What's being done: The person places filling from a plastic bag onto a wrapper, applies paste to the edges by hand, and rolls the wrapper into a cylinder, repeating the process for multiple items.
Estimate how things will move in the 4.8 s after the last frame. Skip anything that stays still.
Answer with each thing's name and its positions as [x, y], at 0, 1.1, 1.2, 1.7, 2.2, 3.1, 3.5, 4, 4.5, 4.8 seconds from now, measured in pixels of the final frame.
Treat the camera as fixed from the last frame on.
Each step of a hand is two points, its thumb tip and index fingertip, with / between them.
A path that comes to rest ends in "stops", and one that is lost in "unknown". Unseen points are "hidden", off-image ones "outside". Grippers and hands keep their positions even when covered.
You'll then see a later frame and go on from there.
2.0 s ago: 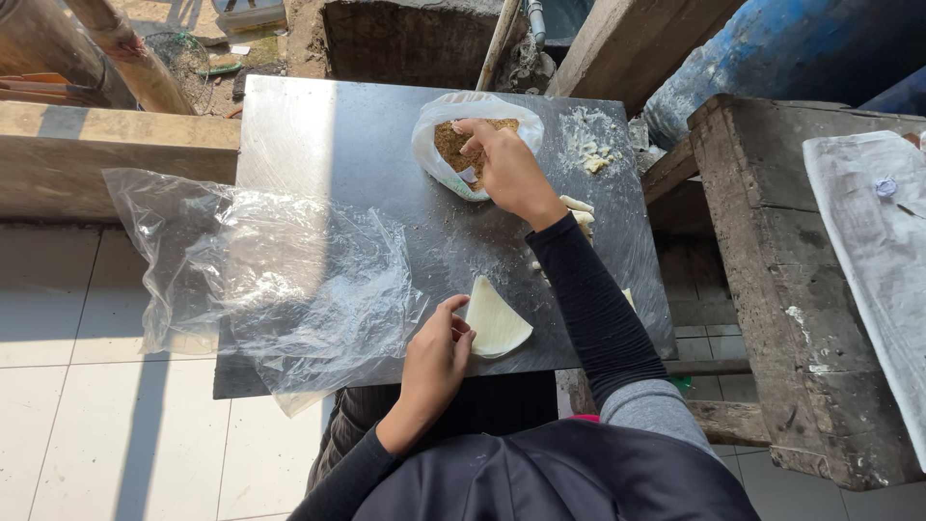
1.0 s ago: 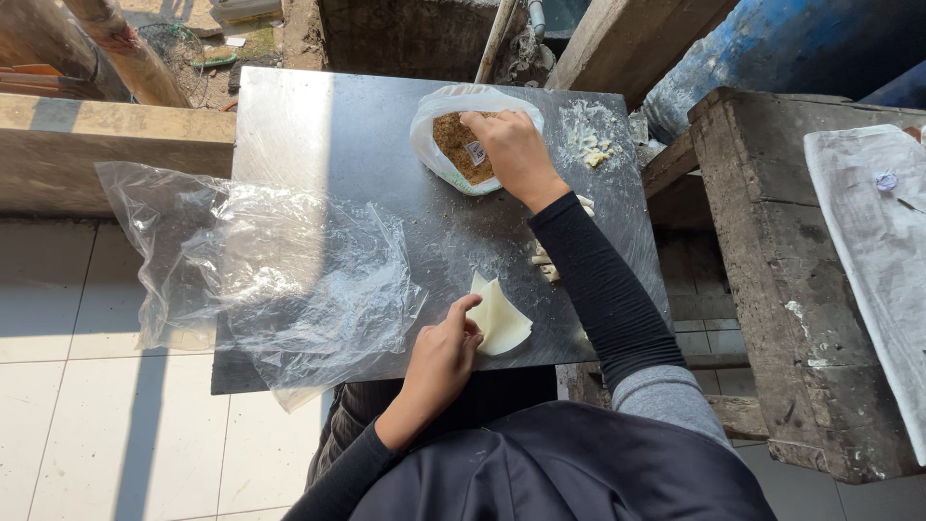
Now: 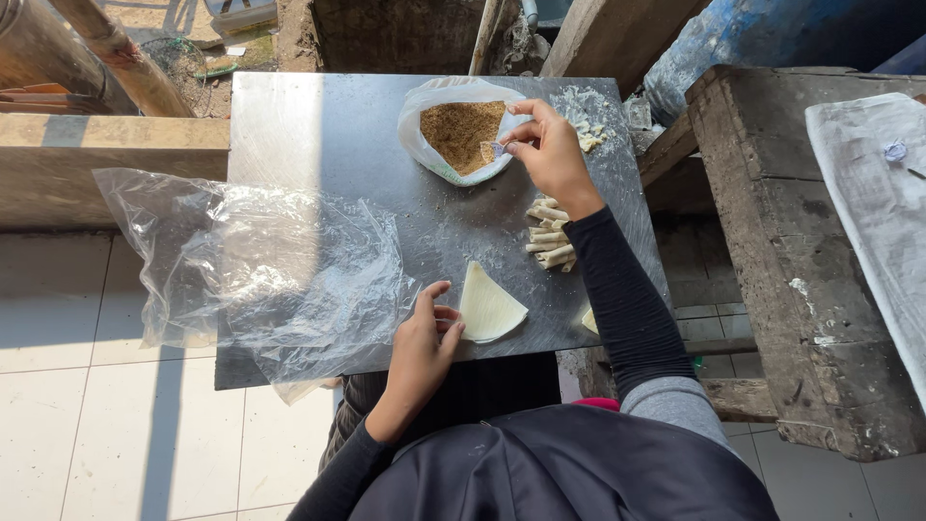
small plastic scoop: [492, 151] [483, 150] [458, 142] stops
triangular pastry wrapper: [488, 307] [488, 308] [490, 307] [489, 303] [492, 302] [488, 299] [489, 299] [483, 290] stops
left hand: [460, 324]/[445, 283] [466, 313]/[450, 282] [469, 312]/[457, 280] [481, 315]/[466, 276] [483, 313]/[468, 276] [475, 319]/[474, 279] [481, 323]/[488, 294] [481, 305]/[470, 272] [479, 310]/[479, 285] [478, 303]/[465, 270]
right hand: [509, 145]/[509, 109] [503, 135]/[501, 113] [480, 131]/[482, 98] [510, 316]/[512, 284] [509, 318]/[521, 279] [491, 323]/[498, 288] [504, 332]/[503, 276] [489, 299]/[496, 257] [489, 311]/[495, 273] [488, 301]/[496, 261]

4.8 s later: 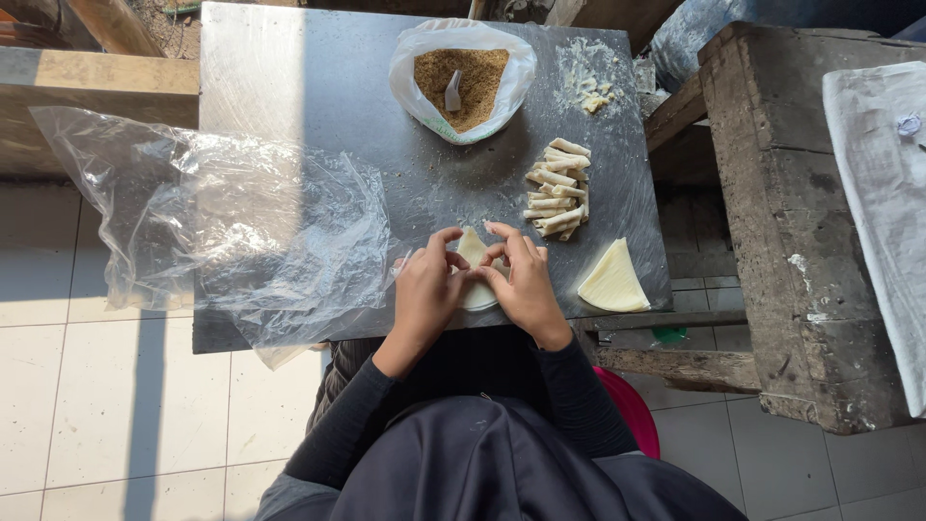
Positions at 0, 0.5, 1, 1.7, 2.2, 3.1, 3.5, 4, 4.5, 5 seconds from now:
triangular pastry wrapper: [472, 253] [469, 249] [468, 247] [470, 223] [465, 222] [512, 174] hidden hidden hidden hidden
left hand: [468, 268]/[455, 234] [464, 256]/[452, 224] [461, 250]/[448, 221] [465, 208]/[441, 169] [465, 264]/[439, 213] [461, 296]/[449, 240] [460, 286]/[445, 238] [461, 285]/[443, 237] [459, 286]/[442, 237] [461, 293]/[441, 242]
right hand: [478, 267]/[488, 225] [475, 260]/[486, 218] [472, 251]/[487, 212] [468, 206]/[486, 173] [471, 220]/[468, 181] [530, 174]/[524, 142] [505, 239]/[468, 226] [497, 226]/[478, 211] [498, 228]/[479, 214] [469, 64]/[440, 58]

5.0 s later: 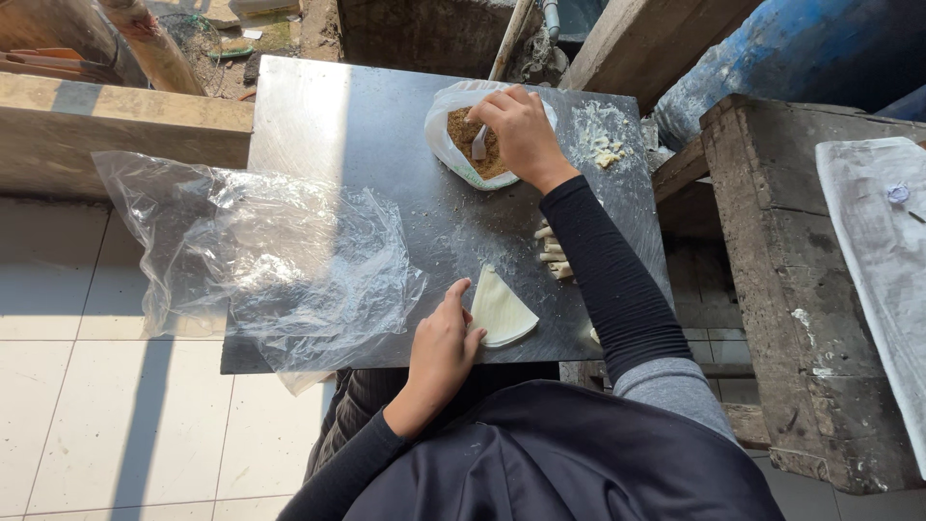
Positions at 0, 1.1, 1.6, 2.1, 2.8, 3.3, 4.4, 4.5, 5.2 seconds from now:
small plastic scoop: [479, 143] [485, 138] [485, 155] [503, 149] [518, 212] [529, 260] [481, 153] stops
left hand: [481, 331]/[465, 281] [479, 321]/[482, 283] [482, 331]/[461, 280] [483, 325]/[465, 281] [479, 328]/[460, 283] [466, 326]/[472, 286] [485, 317]/[485, 283] stops
right hand: [499, 119]/[474, 114] [494, 124]/[480, 109] [493, 132]/[475, 118] [518, 145]/[522, 121] [508, 320]/[491, 303] [549, 254]/[539, 233] [513, 318]/[519, 295] [527, 319]/[534, 294] [519, 325]/[537, 288]

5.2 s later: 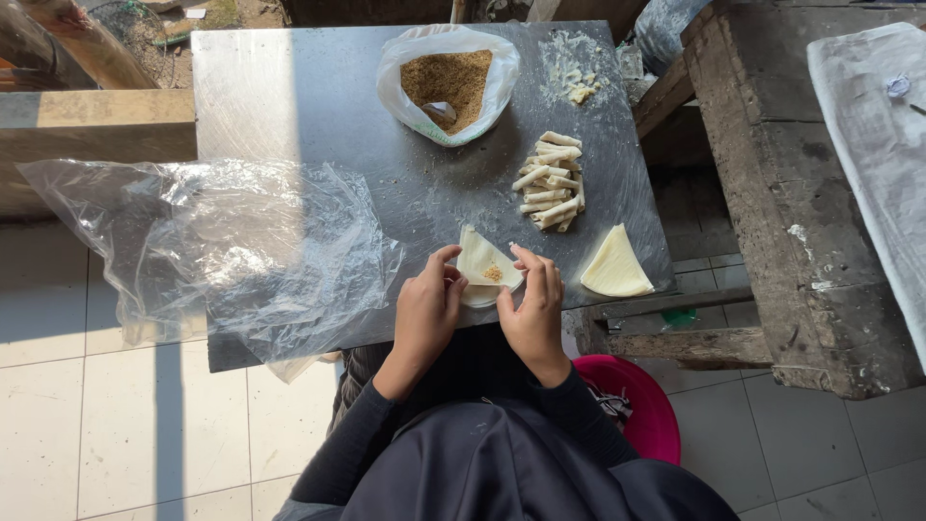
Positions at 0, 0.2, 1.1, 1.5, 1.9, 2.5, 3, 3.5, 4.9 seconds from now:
left hand: [462, 280]/[456, 249] [463, 283]/[459, 252] [477, 278]/[471, 244] [475, 280]/[476, 247] [475, 296]/[485, 259] [480, 279]/[478, 249] [476, 270]/[464, 237] [480, 262]/[466, 237] [473, 262]/[462, 236]
right hand: [504, 288]/[516, 247] [517, 278]/[533, 241] [497, 284]/[504, 250] [500, 286]/[490, 259] [508, 285]/[501, 241] [491, 271]/[480, 228] [485, 269]/[476, 225] [489, 257]/[494, 212] [481, 254]/[481, 220]

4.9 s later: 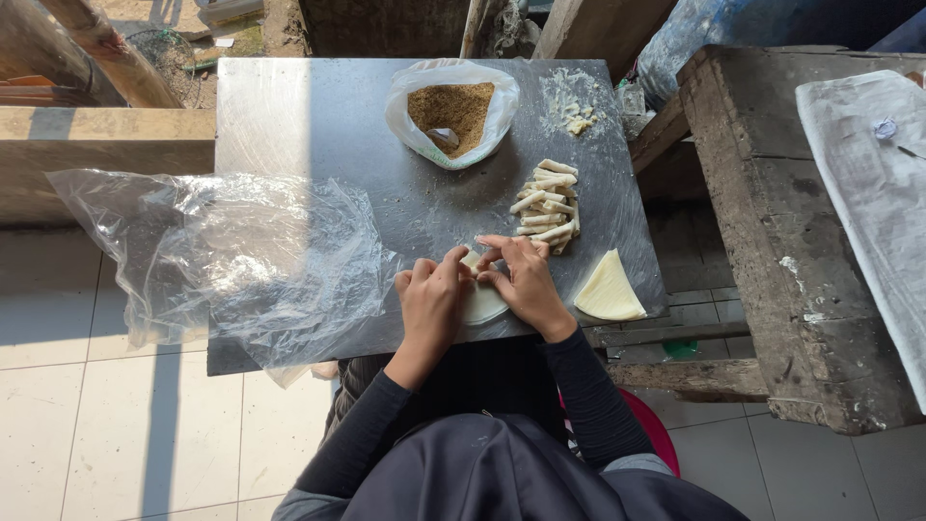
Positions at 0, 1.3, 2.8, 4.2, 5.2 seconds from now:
triangular pastry wrapper: [473, 263] [459, 234] [462, 244] [461, 240] [463, 234]
left hand: [471, 276]/[462, 250] [460, 271]/[433, 229] [455, 246]/[442, 219] [462, 246]/[437, 213] [459, 230]/[447, 203]
right hand: [479, 269]/[479, 235] [468, 237]/[462, 205] [472, 247]/[469, 212] [472, 242]/[464, 223] [465, 229]/[469, 206]

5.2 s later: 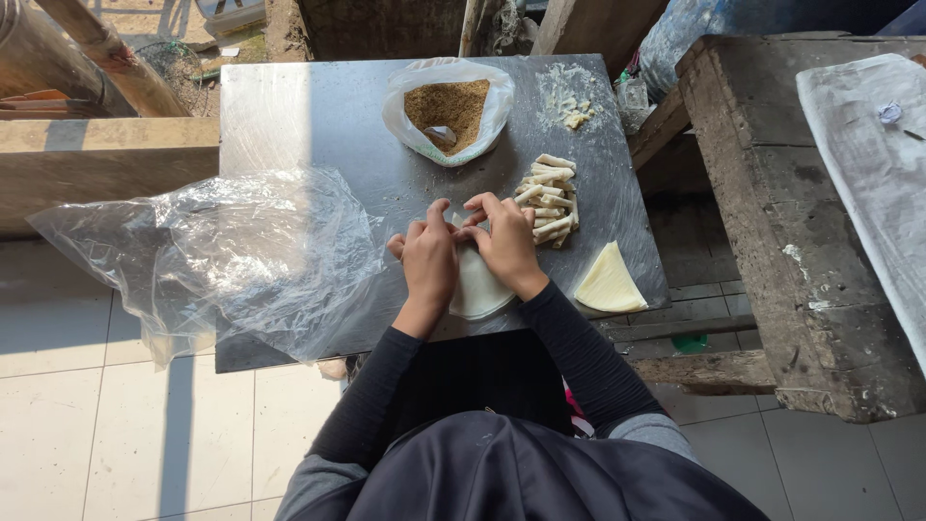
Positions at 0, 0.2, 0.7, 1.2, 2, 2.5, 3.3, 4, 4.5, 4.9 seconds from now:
triangular pastry wrapper: [462, 233] [460, 234] [452, 220] [452, 212] [555, 188] hidden hidden hidden hidden hidden
left hand: [458, 229]/[445, 203] [458, 241]/[446, 206] [445, 213]/[413, 180] [443, 220]/[436, 185] [464, 276]/[439, 236] [458, 302]/[441, 261] [462, 306]/[442, 266] [458, 308]/[438, 269] [459, 308]/[439, 270] [464, 299]/[439, 262]
right hand: [463, 228]/[467, 205] [466, 234]/[466, 207] [450, 202]/[463, 174] [454, 183]/[463, 168] [550, 187]/[558, 169] [607, 141]/[592, 116] [567, 164]/[544, 151] [489, 251]/[468, 236] [482, 256]/[473, 240] [472, 141]/[456, 103]

